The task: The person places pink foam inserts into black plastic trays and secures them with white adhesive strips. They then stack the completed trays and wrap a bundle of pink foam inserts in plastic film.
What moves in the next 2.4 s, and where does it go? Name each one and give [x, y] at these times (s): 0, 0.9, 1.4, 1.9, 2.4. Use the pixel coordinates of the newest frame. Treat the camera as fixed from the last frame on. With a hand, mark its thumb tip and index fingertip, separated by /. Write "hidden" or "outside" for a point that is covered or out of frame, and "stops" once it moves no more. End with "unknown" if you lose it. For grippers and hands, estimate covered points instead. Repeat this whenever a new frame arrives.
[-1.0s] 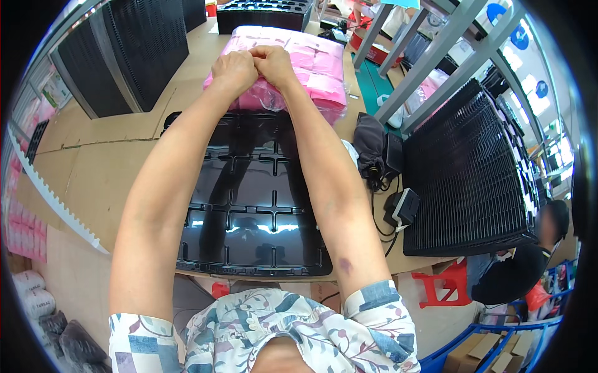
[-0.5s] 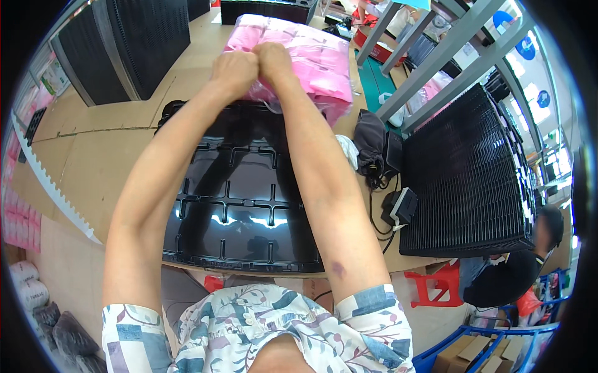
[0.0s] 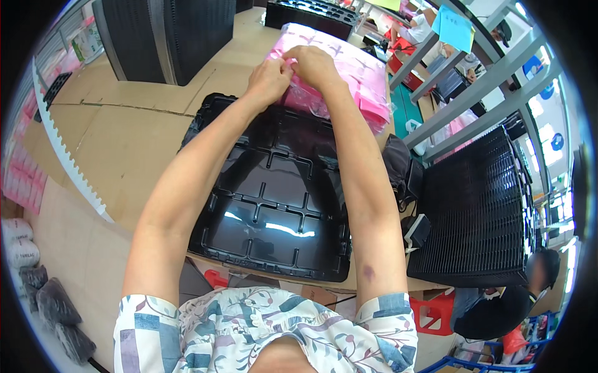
left hand: [289, 68]/[282, 75] [281, 62]/[277, 60] [278, 68]/[280, 65] [270, 61]/[265, 65] [264, 71]/[261, 72]
right hand: [292, 66]/[285, 58] [290, 56]/[289, 57] [286, 57]/[291, 56] [278, 58]/[273, 55] [276, 54]/[277, 51]

